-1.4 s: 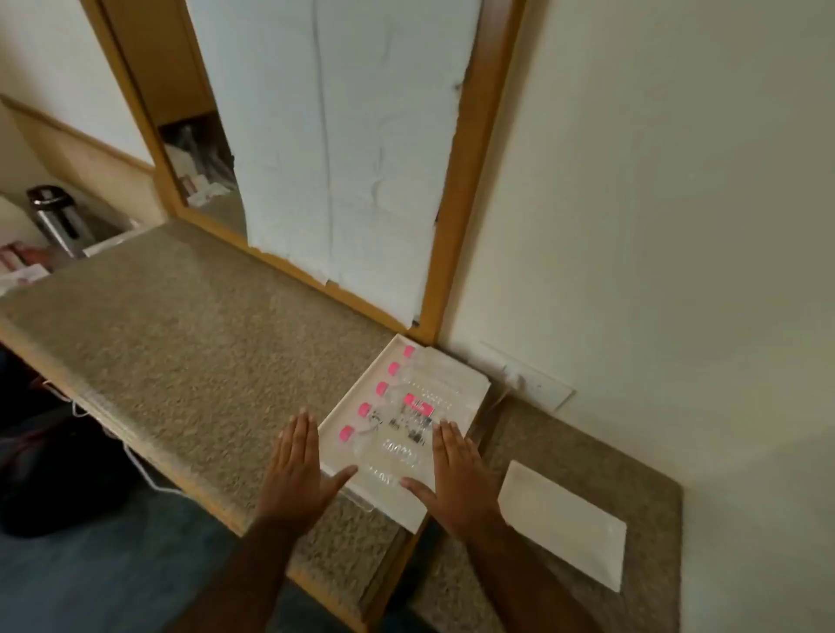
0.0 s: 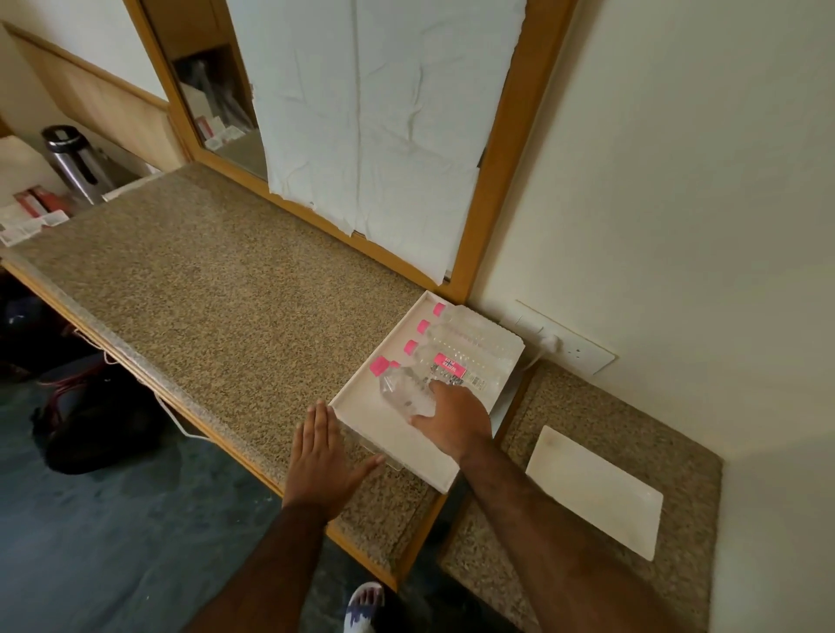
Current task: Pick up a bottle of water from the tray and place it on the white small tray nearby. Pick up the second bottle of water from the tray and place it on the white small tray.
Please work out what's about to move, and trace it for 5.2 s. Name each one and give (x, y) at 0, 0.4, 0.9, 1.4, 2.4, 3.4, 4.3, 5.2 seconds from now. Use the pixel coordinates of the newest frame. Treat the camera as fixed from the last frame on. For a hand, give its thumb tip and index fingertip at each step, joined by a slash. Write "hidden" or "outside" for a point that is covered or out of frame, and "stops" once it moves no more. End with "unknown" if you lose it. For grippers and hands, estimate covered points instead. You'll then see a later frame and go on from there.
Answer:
clear water bottle with pink cap: (410, 393) (503, 367) (668, 453) (661, 494) (647, 502) hidden (656, 496) (656, 496)
left hand: (381, 453)/(325, 406) (458, 418)/(409, 348) (565, 509)/(531, 416) (576, 593)/(531, 508) (560, 599)/(519, 510) (496, 389)/(452, 313) (378, 467)/(325, 417) (380, 476)/(329, 427)
right hand: (405, 415)/(428, 391) (489, 390)/(506, 366) (656, 480)/(670, 444) (648, 519)/(660, 485) (639, 534)/(658, 490) (560, 362)/(592, 312) (436, 420)/(443, 377) (420, 406)/(433, 389)

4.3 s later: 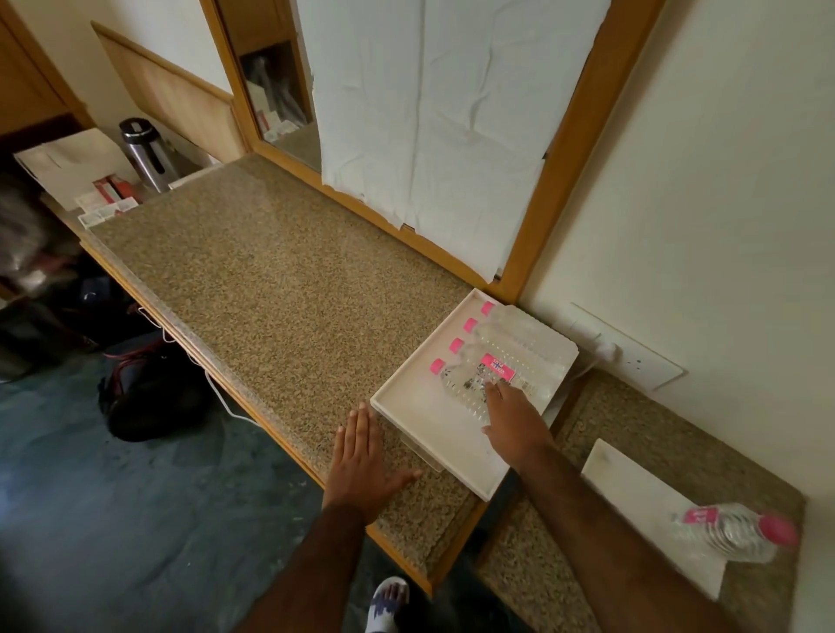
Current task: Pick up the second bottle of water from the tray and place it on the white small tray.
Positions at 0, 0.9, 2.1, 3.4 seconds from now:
clear water bottle with pink cap: (475, 394) (468, 395) (645, 418) (632, 472)
left hand: (419, 467)/(368, 411) (421, 476)/(371, 422) (589, 522)/(560, 424) (592, 623)/(563, 528)
right hand: (481, 425)/(490, 380) (464, 408)/(478, 391) (636, 447)/(659, 411) (625, 504)/(652, 474)

